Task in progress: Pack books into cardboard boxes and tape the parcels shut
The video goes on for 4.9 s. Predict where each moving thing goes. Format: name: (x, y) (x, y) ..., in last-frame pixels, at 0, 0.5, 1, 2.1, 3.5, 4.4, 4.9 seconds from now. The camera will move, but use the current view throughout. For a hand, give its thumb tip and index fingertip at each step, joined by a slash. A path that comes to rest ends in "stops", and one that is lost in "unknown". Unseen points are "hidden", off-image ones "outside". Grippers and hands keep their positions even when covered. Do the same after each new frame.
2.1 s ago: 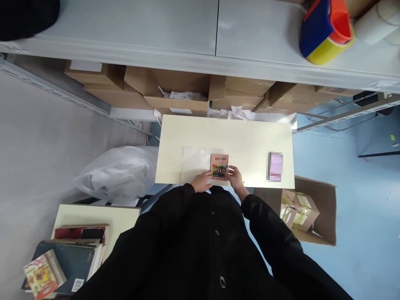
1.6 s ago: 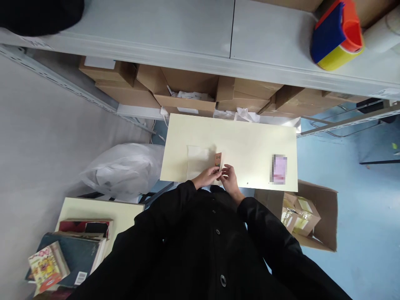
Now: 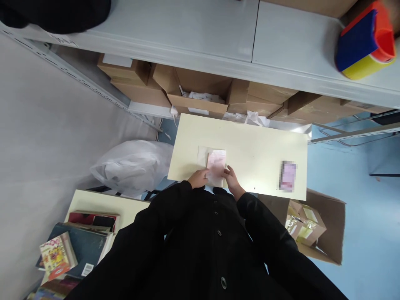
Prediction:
small pink picture book: (216, 163) (208, 160) (201, 157) (192, 150) (186, 129) stops
translucent white wrapping sheet: (213, 163) (208, 162) (201, 159) (193, 152) (186, 130) stops
left hand: (206, 180)/(212, 173) (203, 171)/(209, 167) (198, 164)/(198, 166) (186, 165)/(182, 165) (178, 150)/(177, 142) (196, 178)/(196, 175) (216, 191)/(216, 184)
right hand: (222, 174)/(224, 166) (210, 171)/(213, 167) (196, 172)/(198, 166) (198, 163)/(198, 160) (196, 148)/(197, 142) (228, 179)/(233, 180) (245, 180)/(244, 174)

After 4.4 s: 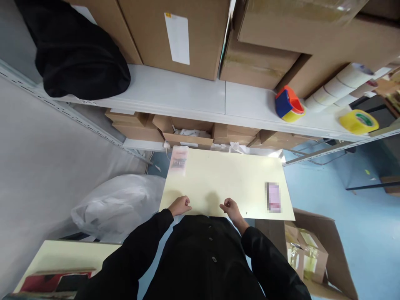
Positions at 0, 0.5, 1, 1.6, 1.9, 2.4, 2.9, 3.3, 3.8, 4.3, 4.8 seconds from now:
orange and blue tape dispenser: (289, 103) (289, 103) (289, 103) (286, 101) (294, 119) (259, 187) (254, 186) (255, 186) (258, 189) stops
left hand: (190, 208)/(190, 205) (210, 220)/(210, 213) (205, 231)/(202, 223) (217, 204)/(212, 194) (233, 200)/(229, 190) (266, 206)/(261, 198) (265, 209)/(262, 207) (251, 207)/(245, 201) (222, 211)/(218, 203) (214, 221)/(207, 210) (204, 238)/(197, 227)
right hand: (221, 205)/(225, 205) (236, 205)/(235, 199) (242, 176)/(239, 170) (290, 115)/(288, 105) (293, 143)/(295, 131) (260, 201)/(255, 196) (255, 200)/(253, 195) (254, 200)/(251, 195) (253, 209)/(249, 199) (237, 206)/(231, 203) (226, 210)/(222, 211)

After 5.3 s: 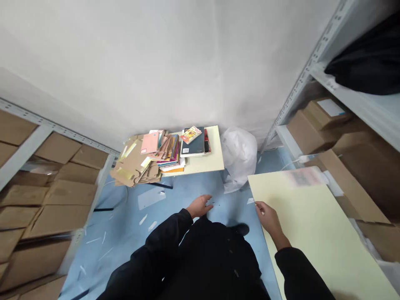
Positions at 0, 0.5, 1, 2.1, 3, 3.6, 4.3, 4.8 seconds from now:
small brown cardboard box with tape strips: (132, 160) (132, 160) (132, 160) (129, 164) (119, 170) (130, 172) (236, 238) (296, 252)
left hand: (212, 208)/(213, 199) (153, 194)/(152, 191) (132, 189)/(132, 191) (121, 183)/(122, 184) (110, 185)/(111, 180) (112, 168)/(116, 170) (216, 196)/(217, 190) (272, 198)/(275, 194)
right hand: (257, 208)/(253, 205) (178, 193)/(177, 193) (144, 182)/(141, 179) (141, 156)/(149, 146) (133, 166)/(137, 160) (159, 183)/(162, 184) outside/(258, 299) outside

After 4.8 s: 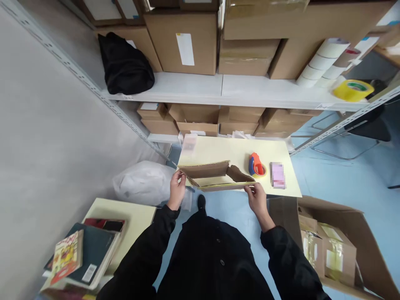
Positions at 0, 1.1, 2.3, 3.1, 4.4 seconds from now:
small brown cardboard box with tape strips: (216, 177) (215, 152) (220, 148) (221, 151) (221, 152)
left hand: (184, 175)/(184, 171) (200, 154)/(196, 148) (204, 165)/(202, 147) (207, 159)/(208, 151) (204, 156)/(203, 140)
right hand: (245, 186)/(246, 188) (237, 156)/(235, 160) (239, 156)/(236, 147) (237, 162)/(234, 155) (240, 154)/(238, 143)

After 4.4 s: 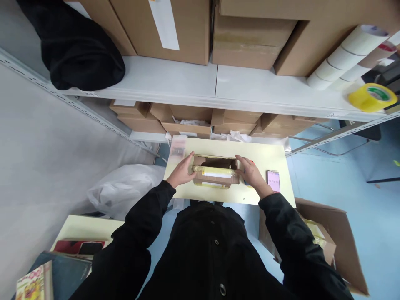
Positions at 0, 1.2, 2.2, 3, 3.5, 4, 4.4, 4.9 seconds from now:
orange and blue tape dispenser: (251, 163) (253, 171) (217, 162) (211, 165) (217, 164) (225, 157) (233, 153) (239, 158)
small brown cardboard box with tape strips: (216, 172) (218, 169) (214, 174) (210, 153) stops
left hand: (194, 171)/(194, 152) (204, 179)/(205, 161) (204, 180)/(204, 165) (205, 157)/(204, 161) (193, 161)/(191, 165) (186, 154)/(185, 158) (193, 153)/(191, 156) (197, 155)/(195, 159)
right hand: (237, 170)/(235, 157) (248, 174)/(250, 170) (233, 156)/(234, 158) (228, 157)/(228, 158) (229, 157)/(230, 159) (237, 153)/(237, 154) (245, 151)/(245, 153) (249, 156)/(249, 158)

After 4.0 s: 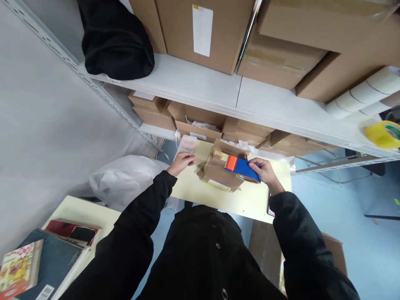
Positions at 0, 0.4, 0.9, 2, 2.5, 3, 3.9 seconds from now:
orange and blue tape dispenser: (241, 168) (249, 168) (251, 173) (296, 187) (300, 192) (308, 197) (298, 195)
small brown cardboard box with tape strips: (223, 168) (223, 168) (223, 168) (230, 157) (232, 157) (231, 166) (223, 171)
left hand: (198, 157)/(195, 161) (204, 157)/(202, 160) (207, 160)/(205, 163) (220, 149)/(214, 140) (218, 149)/(216, 141) (207, 175)/(207, 175) (208, 181)/(208, 177)
right hand: (249, 165)/(248, 166) (257, 165)/(256, 166) (260, 171)/(259, 172) (309, 183)/(305, 181) (313, 188)/(309, 186) (326, 197)/(323, 193) (316, 199)/(311, 195)

